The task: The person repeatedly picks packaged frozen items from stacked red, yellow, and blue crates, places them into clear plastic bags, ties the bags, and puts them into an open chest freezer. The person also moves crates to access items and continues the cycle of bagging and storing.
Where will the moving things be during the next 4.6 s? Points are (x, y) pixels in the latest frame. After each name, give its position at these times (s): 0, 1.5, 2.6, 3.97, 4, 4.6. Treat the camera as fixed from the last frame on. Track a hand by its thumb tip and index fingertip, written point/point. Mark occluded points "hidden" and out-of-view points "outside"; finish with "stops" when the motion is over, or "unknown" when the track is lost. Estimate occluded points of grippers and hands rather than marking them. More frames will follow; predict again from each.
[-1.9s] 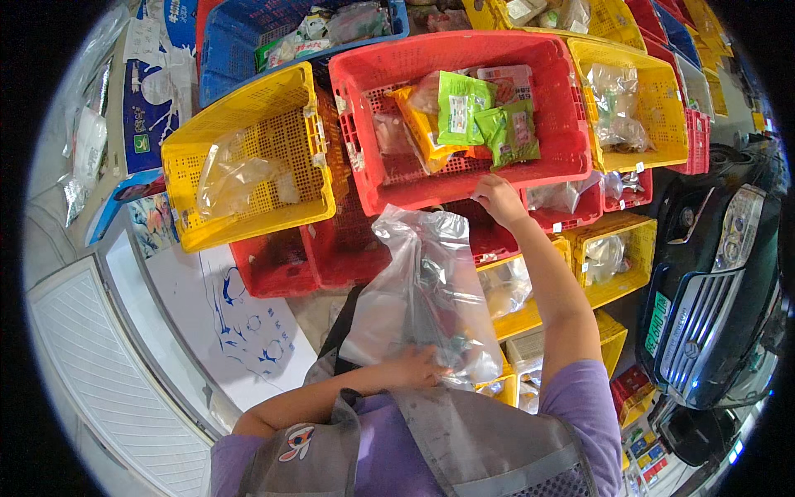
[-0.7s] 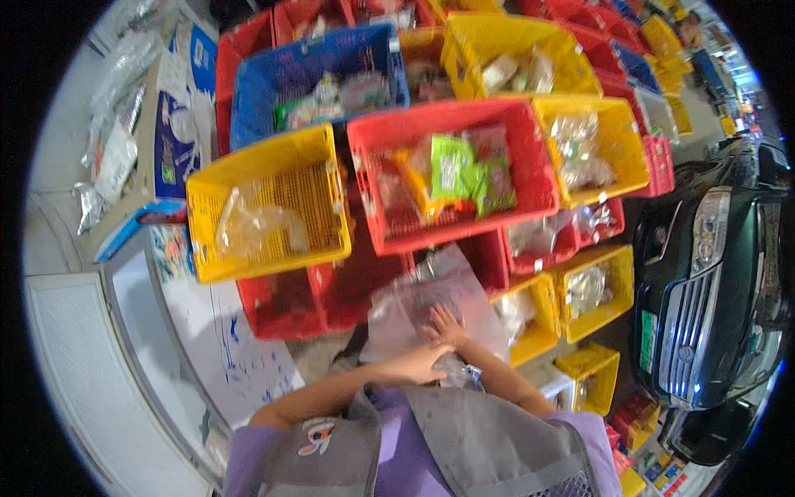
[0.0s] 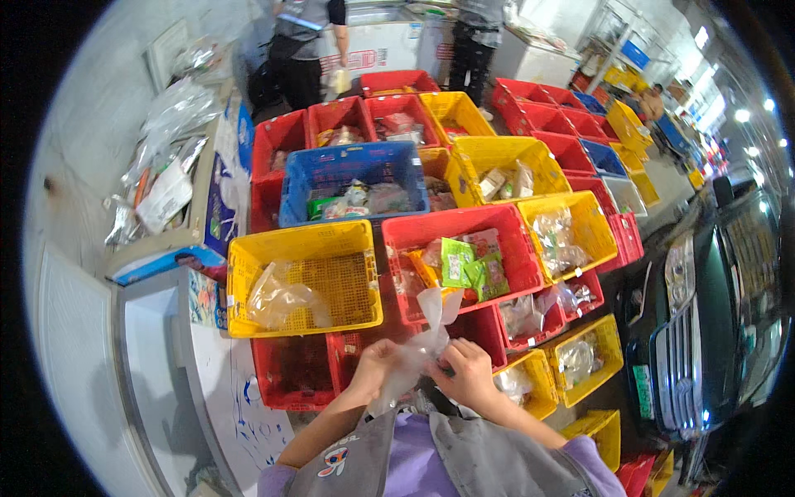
clear plastic bag: (420, 342) (353, 296) (361, 267) (336, 255) (338, 251) (345, 254)
yellow and lime-green packet pair: (447, 265) (447, 265) (409, 352) (334, 288) (333, 287) (338, 274)
left hand: (403, 351)/(403, 354) (282, 317)/(283, 320) (350, 262)/(333, 247) (337, 296)/(338, 281) (335, 295)/(337, 278) (334, 278)/(323, 259)
right hand: (434, 371)/(445, 363) (386, 274)/(380, 263) (454, 327)/(455, 338) (351, 282)/(343, 287) (350, 280)/(342, 283) (345, 283)/(345, 280)

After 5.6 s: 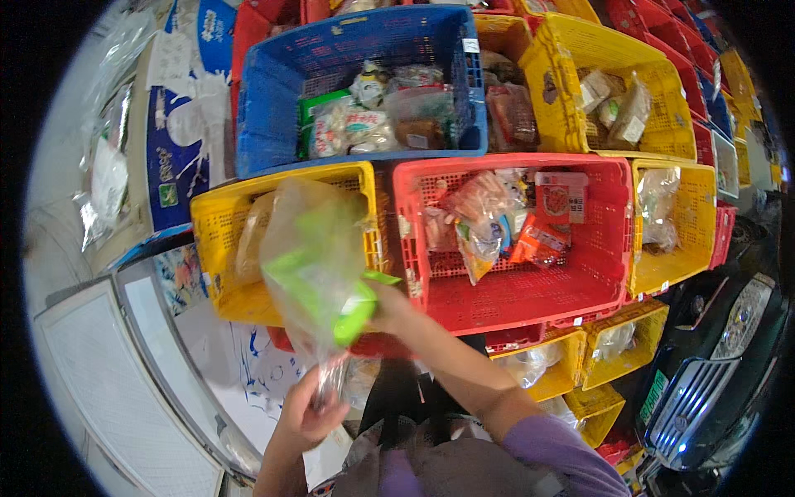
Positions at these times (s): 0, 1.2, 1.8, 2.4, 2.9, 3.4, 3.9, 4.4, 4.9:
clear plastic bag: (313, 255) (301, 249) (280, 288) (311, 237) (305, 241) (304, 271) (318, 229) (307, 248) (315, 264)
green food packet: (329, 292) (303, 233) (273, 270) (336, 227) (326, 231) (326, 237) (325, 244) (325, 251) hidden
clear pack of pale food with colorful label: (482, 217) (463, 271) (332, 322) (308, 208) (301, 208) hidden hidden hidden hidden
small clear pack of pink food: (439, 229) (439, 229) (439, 229) (451, 225) (475, 240) (307, 291) (304, 269) (302, 243) hidden
pale green flat packet: hidden hidden hidden (513, 226) (513, 226) (513, 226) (515, 240) (490, 276) (322, 286)
left hand: (345, 408)/(339, 360) (277, 328)/(274, 305) (310, 386)/(294, 336) (272, 317)/(266, 298) (286, 338)/(277, 318) (266, 380)/(255, 341) (313, 302)/(301, 279) (276, 298)/(282, 287) (246, 340)/(268, 308)
right hand: (362, 272)/(346, 279) (510, 292)/(491, 297) (345, 316)/(336, 313) (441, 254)/(448, 228) (465, 236)/(469, 218) (306, 281)/(306, 260) (514, 242)/(500, 216) (537, 309)/(532, 292) (339, 313)/(317, 296)

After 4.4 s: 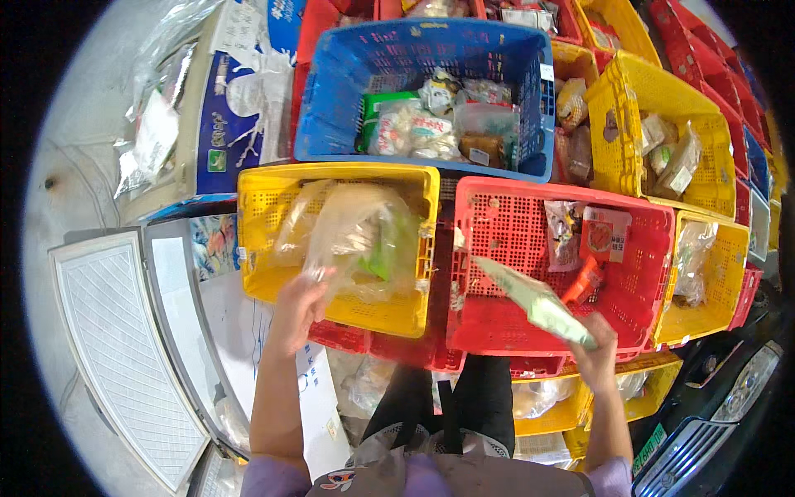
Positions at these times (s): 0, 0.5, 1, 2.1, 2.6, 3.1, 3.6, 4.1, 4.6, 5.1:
clear plastic bag: (360, 242) (372, 260) (379, 229) (348, 241) (318, 255) (316, 236) (343, 254) (355, 252) (371, 237) (371, 243)
pale green flat packet: (534, 302) (368, 282) (396, 251) (345, 264) hidden hidden hidden hidden hidden hidden
orange-red food packets: (596, 252) (596, 252) (587, 265) (585, 261) (373, 294) (340, 250) (330, 246) (387, 236) (383, 231) hidden
red packet with white label: hidden hidden hidden hidden (596, 232) (596, 232) (596, 232) (594, 249) (465, 276) (378, 229)
left hand: (319, 285)/(326, 275) (287, 324)/(312, 295) (360, 282)/(359, 266) (297, 298)/(305, 291) (303, 332)/(302, 298) (271, 296)/(274, 285) (233, 314)/(234, 309) (282, 294)/(282, 289) (300, 314)/(309, 289) (317, 319)/(319, 307)
right hand: (570, 342)/(570, 324) (377, 312)/(358, 291) (546, 279)/(565, 275) (607, 254)/(601, 256) (403, 284)/(399, 281) (351, 274)/(347, 264) (418, 294)/(415, 289) (598, 247)/(592, 248) (495, 305)/(498, 301) (551, 239)/(578, 230)

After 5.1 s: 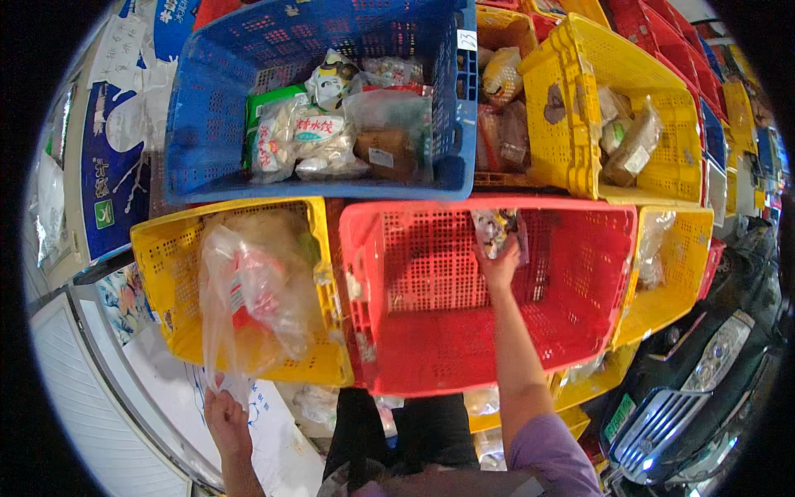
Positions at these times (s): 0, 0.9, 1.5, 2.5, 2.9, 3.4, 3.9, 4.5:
clear plastic bag: (258, 292) (217, 366) (237, 348) hidden outside outside outside outside
red packet with white label: (252, 288) (197, 406) (207, 366) outside outside outside outside outside
small clear packet with black and yellow print: (499, 234) (301, 321) (254, 335) outside hidden hidden hidden hidden
left hand: (221, 393)/(220, 377) (231, 438)/(227, 400) (160, 383)/(165, 383) unknown
right hand: (479, 244)/(512, 230) (307, 318)/(300, 322) (329, 269)/(335, 262) unknown

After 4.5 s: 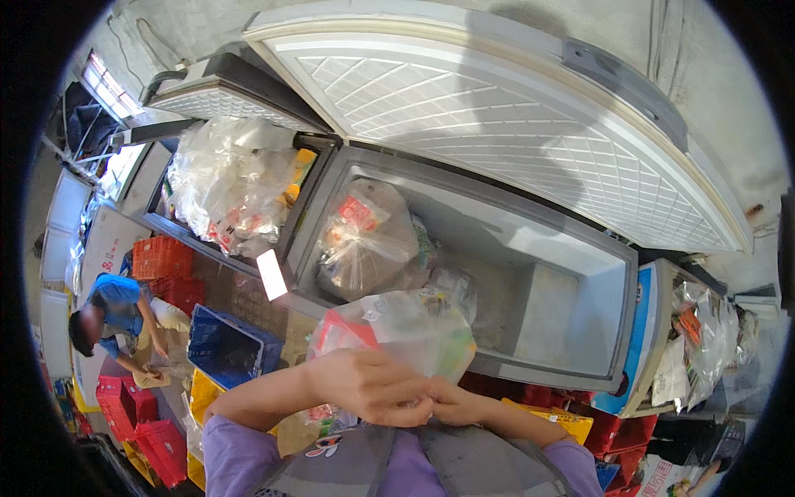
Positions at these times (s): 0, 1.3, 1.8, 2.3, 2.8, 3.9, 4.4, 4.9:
clear plastic bag: (397, 342) (381, 343) (383, 340) (393, 358) (419, 358) (422, 350) stops
red packet with white label: (344, 338) (361, 357) (348, 347) (363, 377) (371, 351) (386, 348) (380, 345) (393, 351)
left hand: (414, 402)/(422, 401) (342, 360)/(340, 358) (346, 361)/(343, 354) (382, 379)/(394, 371) (417, 324)/(426, 328) (349, 378)/(357, 374) (407, 370)/(415, 367) (398, 361)/(410, 354)
right hand: (411, 407)/(391, 395) (438, 365)/(451, 362) (411, 341)/(413, 338) (429, 374)/(417, 373) (460, 341)/(439, 333) (412, 363)/(404, 366) (409, 390)/(405, 383) (432, 399)/(431, 386)

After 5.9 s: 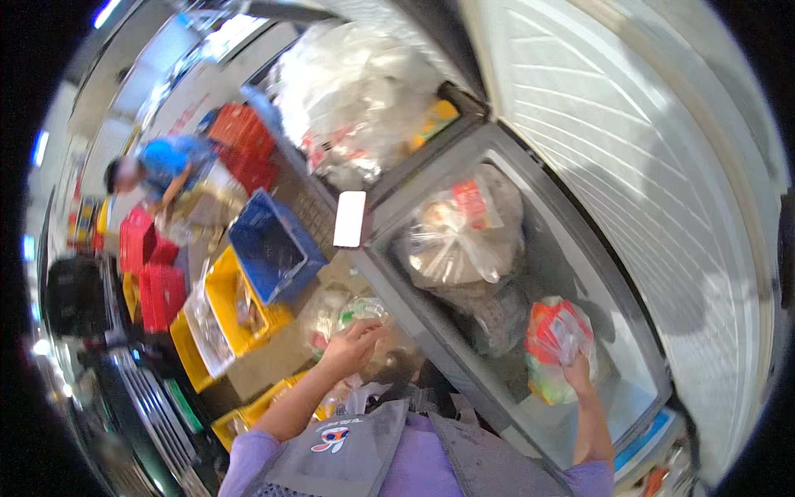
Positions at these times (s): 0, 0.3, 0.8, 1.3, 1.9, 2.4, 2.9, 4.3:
clear plastic bag: (559, 350) (533, 316) (533, 316) (533, 316) hidden hidden hidden hidden
red packet with white label: (559, 333) (546, 312) (546, 312) hidden hidden hidden hidden hidden
pinkish plastic bag of groceries: hidden hidden (343, 394) (343, 394) (343, 394) (343, 394) (343, 394) (312, 390)
left hand: (371, 344)/(383, 334) (347, 363)/(350, 352) (311, 454)/(309, 449) (334, 452)/(333, 446) (361, 448)/(358, 443) (414, 456)/(412, 452) (400, 447)/(397, 444) (310, 389)/(313, 386)
right hand: (560, 359)/(570, 343) (507, 316)/(513, 300) (360, 255)/(360, 234) (367, 231)/(367, 215) (373, 332)/(362, 317) (366, 352)/(360, 343) (404, 343)/(402, 337) (378, 352)/(383, 352)

